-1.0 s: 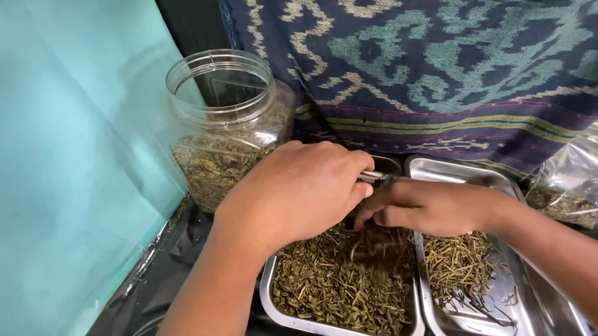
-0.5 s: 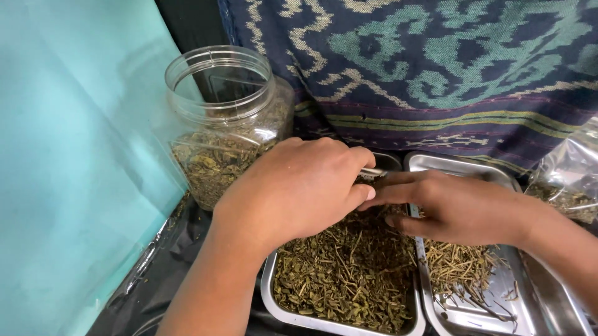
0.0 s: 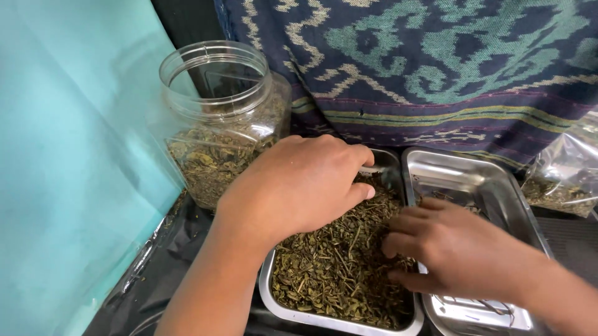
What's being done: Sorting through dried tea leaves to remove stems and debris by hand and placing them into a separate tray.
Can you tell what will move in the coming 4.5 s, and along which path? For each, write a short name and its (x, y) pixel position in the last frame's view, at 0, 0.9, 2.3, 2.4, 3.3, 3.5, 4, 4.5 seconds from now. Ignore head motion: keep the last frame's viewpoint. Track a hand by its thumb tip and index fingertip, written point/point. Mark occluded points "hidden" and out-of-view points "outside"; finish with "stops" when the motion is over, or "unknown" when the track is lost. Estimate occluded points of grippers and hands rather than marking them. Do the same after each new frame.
left hand: (369, 189)/(361, 170) (372, 197)/(357, 186) (373, 200)/(356, 191) (371, 197)/(356, 192) (371, 201)/(369, 174) (372, 201)/(360, 189) (372, 201)/(364, 185) (370, 200)/(367, 179)
right hand: (387, 279)/(393, 258) (384, 212)/(385, 204) (387, 246)/(354, 223) (379, 238)/(360, 234) (381, 237)/(375, 228) (398, 232)/(392, 222) (400, 235)/(397, 217) (427, 240)/(421, 232)

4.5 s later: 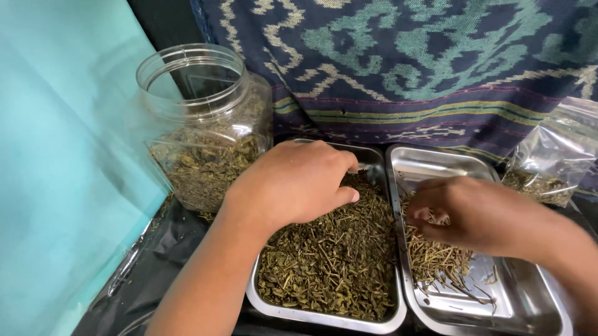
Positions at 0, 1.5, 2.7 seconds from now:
right hand: (413, 233)/(407, 225) (326, 182)/(326, 179) (331, 169)/(334, 175)

